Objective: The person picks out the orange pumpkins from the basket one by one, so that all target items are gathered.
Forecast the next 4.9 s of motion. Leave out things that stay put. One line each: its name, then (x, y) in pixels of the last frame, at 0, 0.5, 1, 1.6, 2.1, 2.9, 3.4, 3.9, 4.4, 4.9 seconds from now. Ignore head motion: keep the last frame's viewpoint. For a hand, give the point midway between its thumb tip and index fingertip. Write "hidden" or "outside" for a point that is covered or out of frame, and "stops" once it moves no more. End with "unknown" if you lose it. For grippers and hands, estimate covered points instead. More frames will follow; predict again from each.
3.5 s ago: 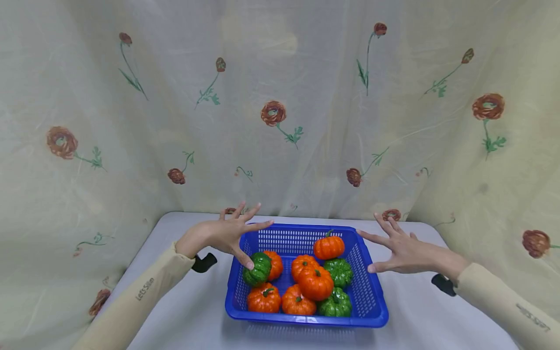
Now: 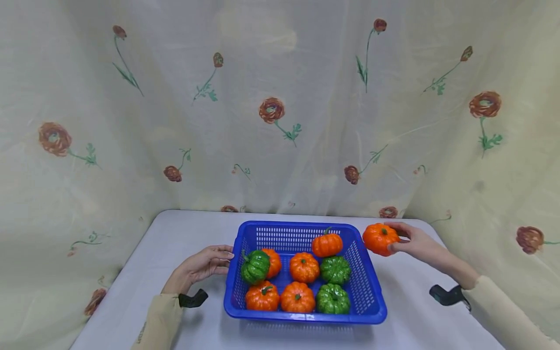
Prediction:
orange pumpkin: (381, 239) (389, 245) (389, 251) stops
right hand: (384, 231) (392, 236) (392, 243) (393, 243) (395, 241) (356, 226) (339, 238) (331, 240) (329, 239) (337, 231)

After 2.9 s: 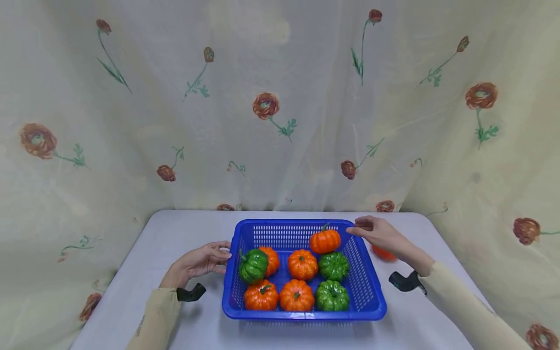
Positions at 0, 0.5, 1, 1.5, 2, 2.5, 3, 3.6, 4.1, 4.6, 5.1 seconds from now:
orange pumpkin: (326, 242) (326, 242) (323, 242) (322, 243) (328, 235) (359, 235) (393, 251) (397, 272) stops
right hand: (354, 222) (337, 235) (329, 237) (327, 236) (335, 227) (367, 228) (398, 244) (400, 261) stops

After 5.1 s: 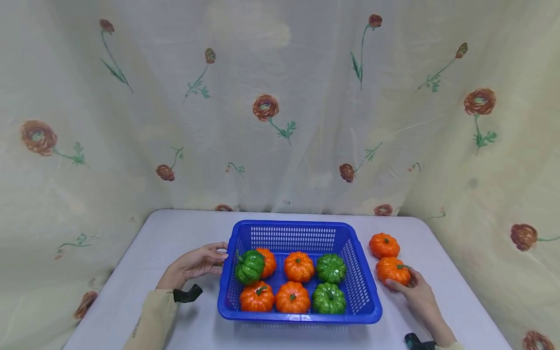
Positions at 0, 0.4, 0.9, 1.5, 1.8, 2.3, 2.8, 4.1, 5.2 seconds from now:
orange pumpkin: (298, 266) (298, 266) (298, 266) (298, 266) (298, 266) (297, 268) (298, 266) (403, 249) (416, 264)
right hand: (398, 266) (402, 260) (387, 235) (335, 236) (315, 245) (304, 256) (304, 257) (401, 240) (415, 251)

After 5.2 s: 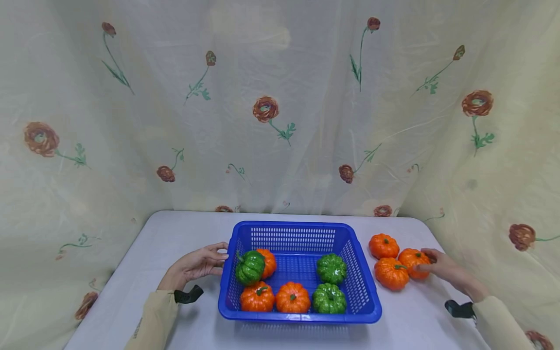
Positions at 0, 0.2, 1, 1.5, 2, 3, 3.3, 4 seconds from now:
orange pumpkin: (292, 298) (292, 298) (292, 298) (292, 298) (291, 297) (356, 258) (393, 269) (426, 292)
right hand: (414, 251) (412, 246) (344, 244) (301, 275) (296, 288) (358, 251) (395, 258) (422, 279)

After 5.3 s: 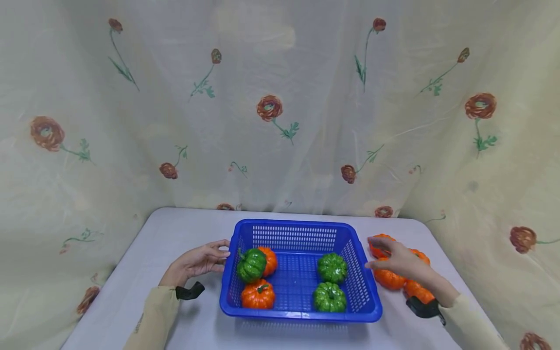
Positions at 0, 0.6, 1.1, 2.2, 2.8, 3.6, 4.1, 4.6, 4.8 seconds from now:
orange pumpkin: (257, 295) (257, 295) (257, 295) (317, 269) (409, 279) (399, 302) stops
right hand: (366, 248) (288, 271) (270, 283) (325, 259) (411, 271) (401, 291) (404, 287) (356, 247) (328, 242)

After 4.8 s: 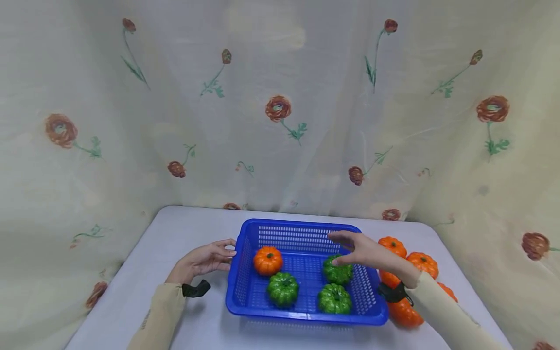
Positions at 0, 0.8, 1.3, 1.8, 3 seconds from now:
orange pumpkin: (268, 261) (268, 261) (265, 261) (273, 259) (431, 295)
right hand: (333, 244) (283, 248) (274, 252) (283, 250) (429, 280)

